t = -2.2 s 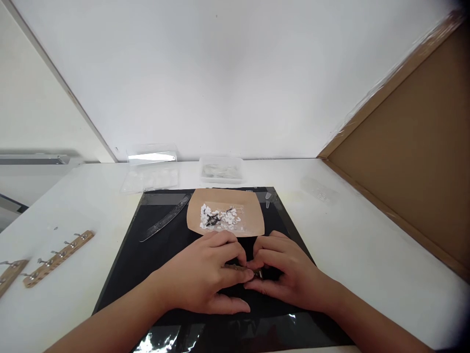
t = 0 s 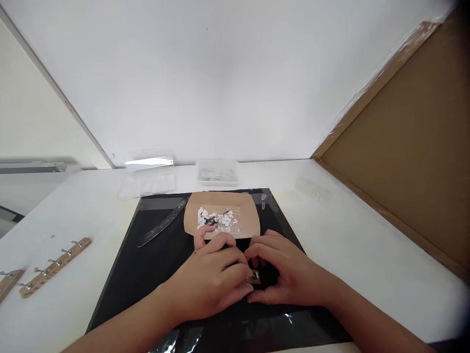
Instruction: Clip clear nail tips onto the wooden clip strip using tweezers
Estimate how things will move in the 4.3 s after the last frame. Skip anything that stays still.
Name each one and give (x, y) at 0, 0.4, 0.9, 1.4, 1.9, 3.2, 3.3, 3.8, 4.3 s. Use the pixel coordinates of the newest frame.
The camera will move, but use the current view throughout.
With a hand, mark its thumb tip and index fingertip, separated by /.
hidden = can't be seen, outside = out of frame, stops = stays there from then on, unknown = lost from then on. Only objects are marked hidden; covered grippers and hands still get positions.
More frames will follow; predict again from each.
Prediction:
black curved nail file: (163, 225) (163, 225) (163, 225) (163, 225) (163, 225) (163, 225) (163, 225) (172, 211) (166, 187)
left hand: (251, 284)/(248, 277) (256, 297)/(249, 277) (232, 243)/(227, 247) (208, 221)/(216, 221) (193, 218)/(187, 185) (169, 212)/(167, 219) (173, 215)/(170, 221) (167, 211)/(169, 217) (158, 191)/(162, 188)
right hand: (250, 303)/(250, 267) (253, 310)/(251, 266) (278, 219)/(281, 222) (290, 201)/(286, 208) (265, 202)/(261, 200) (269, 205)/(263, 200) (271, 201)/(265, 200) (272, 201)/(278, 210) (271, 201)/(272, 208)

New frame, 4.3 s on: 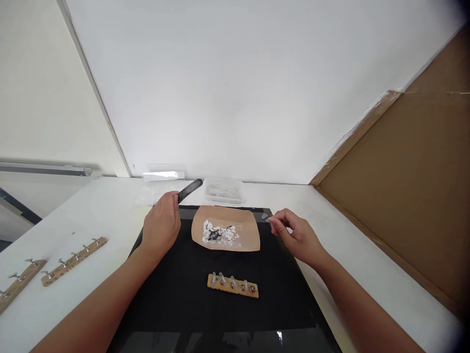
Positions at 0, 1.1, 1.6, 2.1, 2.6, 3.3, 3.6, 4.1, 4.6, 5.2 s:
black curved nail file: (177, 198) (208, 224) (208, 225) (211, 227) (211, 230) (211, 229) (211, 226) (212, 222) (212, 225) (210, 227)
clear nail tip: (269, 221) (228, 213) (228, 215) (228, 215) (225, 220) (223, 222) (229, 213) (226, 210) (228, 211) (219, 223)
left hand: (177, 200)/(178, 198) (213, 223)/(216, 227) (216, 224)/(222, 218) (216, 224)/(224, 223) stops
right hand: (272, 220)/(273, 227) (230, 217)/(228, 218) (229, 219)/(229, 220) (230, 216)/(231, 222) (230, 217)/(233, 225) (229, 216)/(232, 226) (230, 215)/(232, 224) (228, 216)/(230, 226) stops

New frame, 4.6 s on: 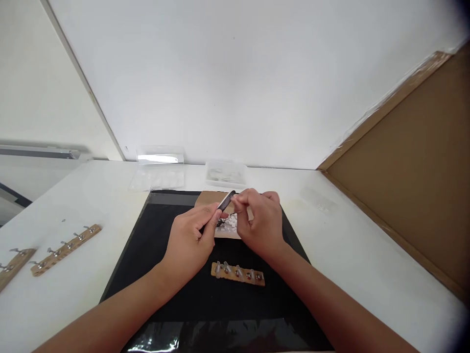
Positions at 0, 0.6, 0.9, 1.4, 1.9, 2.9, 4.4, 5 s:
clear nail tip: (233, 198) (223, 211) (230, 205) (233, 200) (233, 197) (231, 201) (235, 205) (233, 210)
left hand: (219, 214)/(229, 215) (218, 212)/(227, 214) (221, 216)/(230, 219) (220, 216)/(228, 220) (218, 217)/(228, 209) (211, 218)/(224, 204) (218, 216)/(221, 199) (216, 216)/(224, 194)

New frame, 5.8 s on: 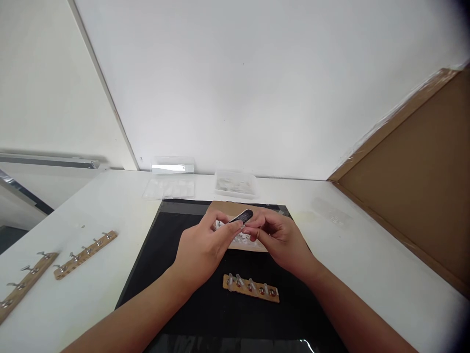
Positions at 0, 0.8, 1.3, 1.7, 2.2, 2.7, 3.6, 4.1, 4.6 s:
black curved nail file: (231, 225) (232, 222) (228, 225) (231, 228) (234, 227) (234, 226) (233, 224) (220, 223) (197, 211)
clear nail tip: (243, 227) (245, 224) (244, 223) (247, 223) (246, 220) (247, 218) (246, 216) (253, 213) (260, 214)
left hand: (235, 230)/(239, 225) (232, 228)/(240, 216) (233, 224)/(238, 216) (237, 229)/(245, 220) (233, 228)/(238, 223) (233, 227)/(237, 227) (232, 227)/(236, 229) (223, 220)/(228, 211) (202, 207)/(202, 203)
right hand: (245, 227)/(249, 234) (246, 226)/(245, 226) (247, 222)/(247, 226) (251, 221)/(253, 225) (254, 220)/(253, 230) (251, 218)/(253, 229) (251, 217)/(253, 227) (256, 214)/(258, 218) (264, 210)/(261, 204)

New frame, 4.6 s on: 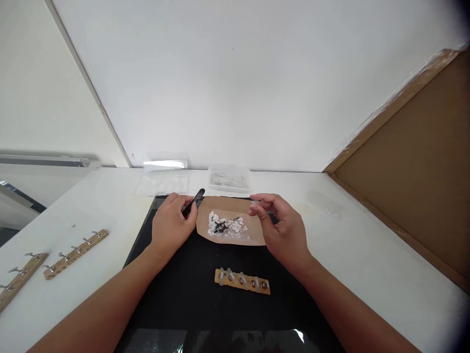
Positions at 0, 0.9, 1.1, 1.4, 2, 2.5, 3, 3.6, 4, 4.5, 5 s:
black curved nail file: (187, 208) hidden hidden hidden (173, 230) stops
clear nail tip: (250, 208) (245, 211) (243, 212) (243, 213) (241, 215) (228, 229) (227, 236) (231, 233) (233, 243) (230, 244) (231, 237)
left hand: (193, 204)/(193, 199) (203, 205)/(204, 206) (206, 208)/(202, 214) (209, 211)/(209, 215) (211, 219)/(222, 200) (229, 239)/(234, 223) (232, 243)/(236, 231) (231, 247)/(237, 234) (232, 251)/(238, 241) (234, 249)/(234, 240) (231, 243)/(234, 238)
right hand: (254, 204)/(251, 198) (247, 207)/(249, 209) (247, 207)/(250, 209) (246, 208)/(251, 205) (245, 209)/(253, 209) (237, 225)/(243, 210) (235, 230)/(235, 213) (236, 229)/(234, 219) (237, 235)/(233, 222) (231, 251)/(229, 235) (231, 239)/(232, 233)

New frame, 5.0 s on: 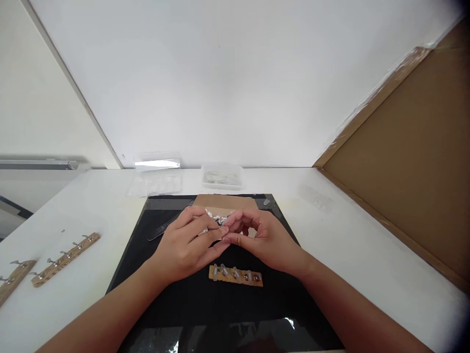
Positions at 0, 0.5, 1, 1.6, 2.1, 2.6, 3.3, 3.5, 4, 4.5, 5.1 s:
clear nail tip: (223, 233) (223, 232) (225, 232) (223, 230) (226, 233) (244, 239) (260, 276) stops
left hand: (223, 239)/(225, 234) (222, 240)/(226, 232) (222, 236)/(225, 228) (216, 232)/(221, 227) (217, 235)/(221, 232) stops
right hand: (223, 235)/(224, 229) (224, 236)/(224, 229) (225, 242)/(222, 225) (223, 237)/(221, 226) (224, 242)/(223, 230) (241, 248)/(243, 234) (260, 283)/(259, 271) (261, 283)/(259, 271) (260, 283)/(258, 272) (261, 285)/(259, 271) (261, 288)/(259, 269)

